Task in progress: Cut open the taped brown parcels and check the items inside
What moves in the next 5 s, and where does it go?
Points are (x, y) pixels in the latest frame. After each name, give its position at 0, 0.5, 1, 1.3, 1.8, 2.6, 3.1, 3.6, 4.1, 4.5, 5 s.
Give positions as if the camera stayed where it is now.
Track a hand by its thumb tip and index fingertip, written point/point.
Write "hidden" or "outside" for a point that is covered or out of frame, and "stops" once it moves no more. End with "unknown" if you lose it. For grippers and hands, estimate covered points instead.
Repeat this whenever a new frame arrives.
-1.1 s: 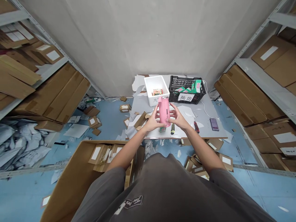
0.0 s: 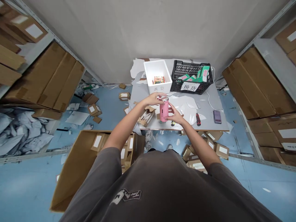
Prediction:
pink bottle with silver lid: (164, 111) (163, 109) (164, 109) (165, 114) (166, 116) (163, 117) (164, 116) (169, 97) (189, 56) hidden hidden
green product box: (160, 118) (160, 118) (164, 119) (166, 119) (165, 119) (163, 119) (165, 118) (170, 100) (185, 63) (178, 67) (184, 73)
left hand: (165, 104)/(168, 98) (162, 108)/(164, 101) (164, 110)/(165, 103) (165, 116)/(166, 112) (164, 120)/(167, 114) (163, 118)/(162, 113) (163, 121)/(164, 112) (167, 102)/(169, 93) (187, 62)/(189, 50) (180, 63)/(182, 49) (164, 78)/(164, 66)
right hand: (165, 119)/(167, 102) (169, 120)/(169, 108) (164, 120)/(164, 112) (164, 121)/(164, 113) (165, 121)/(165, 114) (164, 122)/(164, 114) (164, 121)/(163, 112) (167, 102)/(169, 91) (186, 61)/(188, 49) (183, 63)/(186, 48) (174, 77)/(175, 63)

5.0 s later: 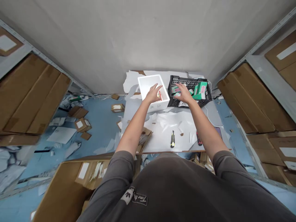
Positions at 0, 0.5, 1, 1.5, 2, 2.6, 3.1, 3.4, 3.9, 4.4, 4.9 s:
opened brown cardboard parcel: (144, 138) (138, 141) (145, 141) (202, 151) outside hidden hidden hidden hidden hidden hidden
left hand: (161, 99)/(162, 86) (136, 148)/(139, 137) (140, 150)/(142, 148) (187, 157)/(191, 151) outside (251, 197)/(262, 188) (145, 185)/(134, 171) outside outside (128, 178)/(121, 172) (137, 171)/(127, 166)
right hand: (172, 98)/(174, 83) (143, 142)/(141, 130) (147, 156)/(147, 145) (193, 165)/(198, 152) outside (263, 206)/(282, 193) (165, 167)/(158, 151) (108, 195)/(83, 190) (94, 197)/(68, 194) (124, 174)/(110, 170) (133, 166)/(122, 164)

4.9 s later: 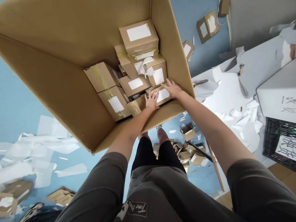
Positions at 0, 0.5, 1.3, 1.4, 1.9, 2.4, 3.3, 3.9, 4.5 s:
taped brown parcel with white label: (162, 95) (153, 96) (165, 78) (182, 81) (241, 130) (225, 125) (236, 123) (237, 118) (253, 129)
left hand: (161, 109)/(159, 93) (147, 107)/(149, 91) (150, 97)/(168, 66) (160, 101)/(188, 67) (221, 130)/(255, 126) (211, 123)/(224, 115) (243, 112)/(251, 103) (219, 125)/(230, 122) (259, 122)/(267, 114)
right hand: (165, 101)/(160, 84) (160, 105)/(153, 87) (174, 97)/(175, 62) (184, 102)/(195, 63) (226, 143)/(254, 126) (217, 139)/(231, 127) (234, 135)/(227, 132) (222, 134)/(229, 124) (263, 134)/(268, 126)

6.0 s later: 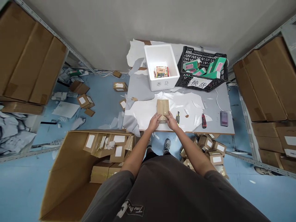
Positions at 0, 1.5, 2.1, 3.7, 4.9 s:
taped brown parcel with white label: (163, 110) (160, 115) (159, 114) (163, 112) (161, 114)
yellow and black utility knife: (178, 117) (178, 117) (177, 119) (172, 119) (176, 118)
left hand: (160, 120)/(161, 115) (157, 124)/(156, 115) (156, 123)/(154, 108) (165, 122)/(159, 109) (165, 122)/(167, 117)
right hand: (166, 120)/(163, 116) (166, 118)/(164, 110) (176, 119)/(178, 118) (167, 123)/(170, 120) (177, 120)/(177, 122)

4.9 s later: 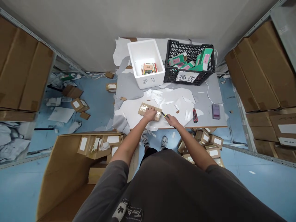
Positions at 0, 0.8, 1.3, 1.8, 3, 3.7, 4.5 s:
taped brown parcel with white label: (150, 112) (151, 111) (150, 110) (151, 112) (150, 111) (145, 113) (143, 109)
yellow and black utility knife: (165, 115) (166, 121) (169, 114) (168, 112) (157, 101) (158, 103) (158, 110)
left hand: (154, 120)/(156, 115) (156, 119)/(158, 108) (157, 111)/(158, 107) (155, 112)/(157, 108) (148, 116)/(148, 109) (150, 118)/(151, 112) (148, 116)/(150, 105)
right hand: (165, 117)/(166, 119) (164, 121)/(166, 124) (167, 116)/(167, 115) (166, 113)/(167, 112) (150, 103)/(155, 102) (153, 106)/(158, 105) (157, 111)/(159, 113)

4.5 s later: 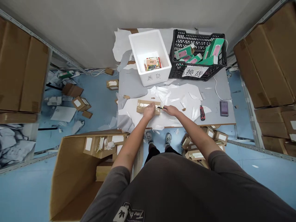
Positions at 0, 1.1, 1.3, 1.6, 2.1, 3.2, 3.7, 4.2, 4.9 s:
left hand: (154, 115)/(156, 104) (154, 110)/(157, 103) (155, 108)/(158, 103) (156, 107)/(157, 104) (157, 107)/(157, 104) (156, 107)/(157, 104) (157, 108)/(157, 104) (152, 115)/(149, 105) (144, 112)/(145, 111)

